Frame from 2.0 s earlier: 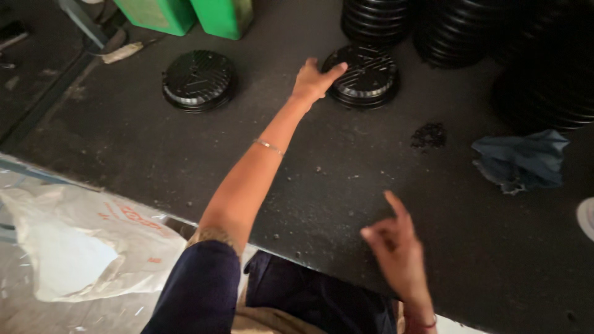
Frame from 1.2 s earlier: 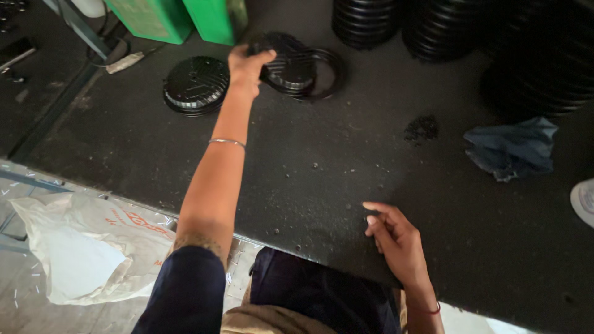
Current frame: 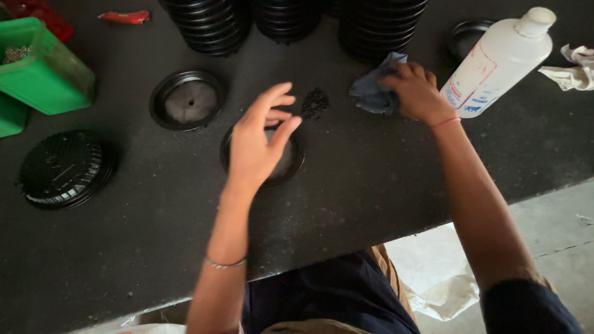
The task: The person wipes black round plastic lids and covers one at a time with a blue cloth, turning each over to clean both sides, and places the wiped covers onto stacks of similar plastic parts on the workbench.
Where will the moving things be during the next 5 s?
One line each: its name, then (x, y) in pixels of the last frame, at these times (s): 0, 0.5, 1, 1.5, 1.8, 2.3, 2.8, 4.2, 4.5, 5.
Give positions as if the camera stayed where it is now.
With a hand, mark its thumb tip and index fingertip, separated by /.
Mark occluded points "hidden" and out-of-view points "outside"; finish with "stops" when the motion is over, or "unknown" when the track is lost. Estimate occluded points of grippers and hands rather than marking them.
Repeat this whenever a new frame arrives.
black round ribbed plastic cover: (269, 153) (269, 153) (269, 153) (269, 153) (269, 153) (269, 153) (257, 144) (288, 130) (285, 132) (258, 156)
blue cloth: (377, 86) (308, 73) (266, 129) (300, 85) (262, 108) (266, 113) (287, 100) (290, 81) (301, 115) (258, 101)
left hand: (299, 119)/(286, 83) (274, 112)/(258, 94) (252, 113)/(246, 115) (231, 105)/(231, 99) (248, 110)/(258, 86) (204, 119)/(222, 91) (224, 130)/(214, 124) (257, 129)/(262, 100) (253, 134)/(253, 109) (240, 141)/(236, 118)
right hand: (407, 104)/(381, 82) (334, 71)/(319, 63) (304, 119)/(301, 78) (308, 95)/(316, 90) (275, 141)/(275, 129) (278, 131)/(272, 119) (290, 110)/(293, 92) (287, 113)/(289, 92) (288, 119)/(298, 108) (265, 128)/(269, 110)

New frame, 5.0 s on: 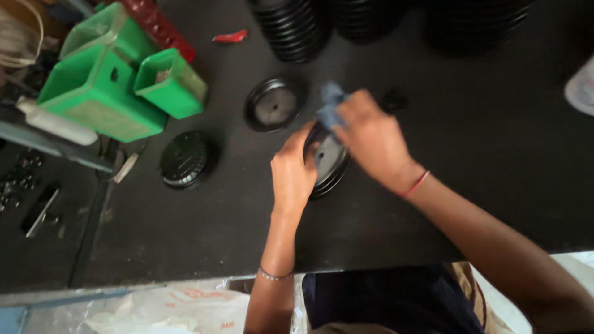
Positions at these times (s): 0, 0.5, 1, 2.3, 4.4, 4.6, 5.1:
black round ribbed plastic cover: (325, 158) (330, 157) (335, 157) (311, 144) (327, 180) stops
blue cloth: (331, 105) (328, 107) (329, 102) (515, 123) outside outside (524, 91)
white plastic bottle: (582, 88) (582, 88) (582, 88) (582, 88) outside outside outside
left hand: (314, 142)/(310, 121) (314, 140)/(316, 122) (313, 140)/(313, 120) (294, 136)/(281, 125) (315, 140)/(312, 132) (315, 141)/(313, 134) (323, 149)/(314, 134)
right hand: (338, 131)/(342, 113) (333, 137)/(334, 120) (336, 133)/(340, 118) (541, 128)/(531, 140) outside outside unknown

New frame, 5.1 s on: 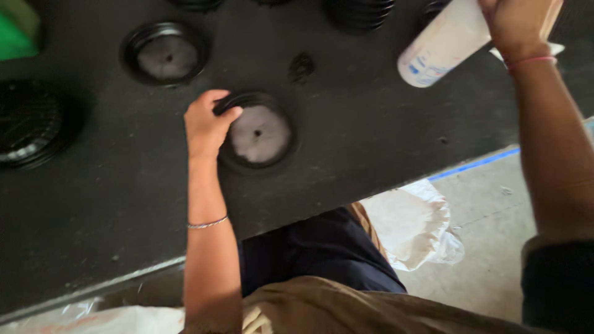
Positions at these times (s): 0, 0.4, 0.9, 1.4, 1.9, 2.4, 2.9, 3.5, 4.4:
black round ribbed plastic cover: (256, 133) (259, 133) (202, 91) (206, 90) (231, 86) (233, 86) (232, 91) (222, 89) (231, 100)
blue cloth: (396, 65) (339, 59) (261, 52) (258, 80) (264, 79) (266, 68) (230, 32) (255, 85) (215, 53)
white plastic bottle: (470, 40) (423, 48) stops
left hand: (239, 109)/(226, 93) (245, 119)/(236, 105) (180, 83)/(164, 63) (186, 81)/(168, 62) (214, 80)/(211, 58) (216, 83)/(218, 57) (209, 87)/(214, 52) (208, 79)/(195, 50) (223, 84)/(204, 62)

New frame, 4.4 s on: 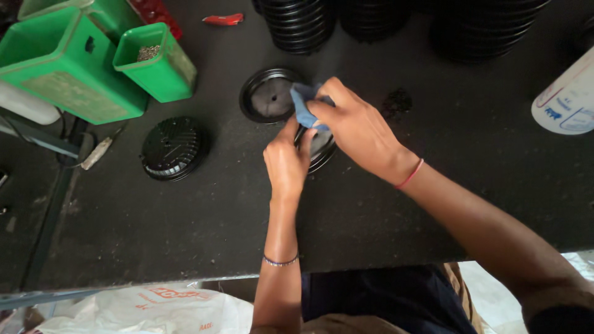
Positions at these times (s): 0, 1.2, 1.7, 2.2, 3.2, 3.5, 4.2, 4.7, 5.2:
black round ribbed plastic cover: (317, 142) (316, 135) (306, 138) (293, 123) (274, 112) (289, 114) (279, 114) (263, 114) (265, 106)
blue cloth: (307, 104) (340, 101) (331, 102) (344, 107) (443, 108) (491, 88) (410, 102) (301, 132) (334, 109)
left hand: (313, 128)/(298, 109) (314, 134)/(297, 111) (301, 132)/(288, 123) (279, 122)/(264, 115) (241, 127)/(247, 113) (256, 125)/(256, 116) (274, 129)/(256, 121) (257, 129)/(250, 124) (259, 126)/(252, 120)
right hand: (334, 115)/(323, 106) (347, 107)/(350, 97) (334, 111)/(333, 104) (338, 111)/(340, 109) (439, 116)/(455, 113) (483, 99)/(493, 95) (446, 90)/(448, 76) (307, 132)/(313, 111) (309, 122)/(314, 104)

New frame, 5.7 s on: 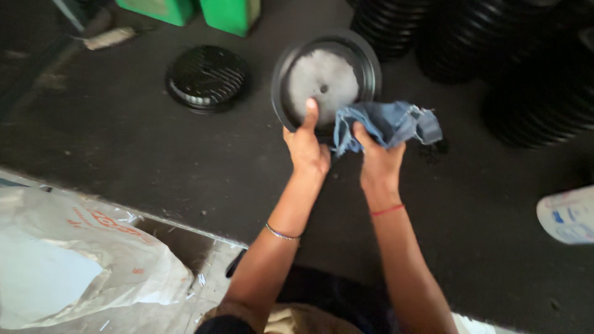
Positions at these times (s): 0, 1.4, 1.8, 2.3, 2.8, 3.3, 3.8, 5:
black round ribbed plastic cover: (325, 85) (317, 79) (336, 92) (343, 98) (343, 105) (354, 110) (388, 155) (348, 156)
blue cloth: (385, 125) (412, 156) (441, 81) (413, 81) (391, 117) (518, 175) (526, 182) (526, 182)
left hand: (311, 102)/(302, 93) (302, 96)/(291, 85) (324, 102)/(314, 90) (334, 105)/(326, 93) (334, 109)/(324, 98) (338, 115)/(330, 101) (366, 153)/(391, 140) (310, 132)/(316, 121)
right hand: (353, 126)/(367, 112) (388, 162)/(408, 137) (426, 83)/(433, 64) (394, 89)/(408, 76) (378, 126)/(398, 116) (517, 173)/(538, 168) (445, 162)/(446, 158) (433, 174)/(438, 166)

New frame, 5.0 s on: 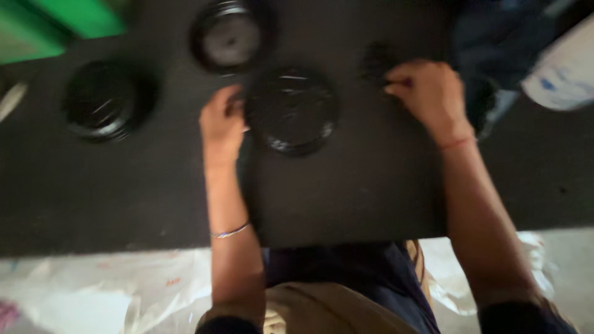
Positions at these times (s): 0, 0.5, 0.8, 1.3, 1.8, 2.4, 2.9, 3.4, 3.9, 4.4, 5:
black round ribbed plastic cover: (291, 109) (295, 105) (292, 104) (291, 102) (292, 102) (294, 102) (297, 100) (301, 107) outside outside outside
left hand: (237, 104)/(239, 89) (264, 91)/(239, 75) (267, 89)/(240, 66) (269, 90)/(240, 65) (269, 89)/(241, 65) (268, 89)/(240, 63) (273, 92)/(237, 61) (256, 87)/(254, 71) outside outside outside
right hand: (389, 89)/(393, 77) (360, 80)/(361, 70) (308, 103)/(302, 88) (307, 106)/(298, 92) (307, 105)/(297, 93) (315, 93)/(317, 27) (311, 105)/(300, 32) (315, 80)/(320, 35) (312, 81)/(307, 80) (304, 85)/(299, 84) (303, 83)/(300, 81)

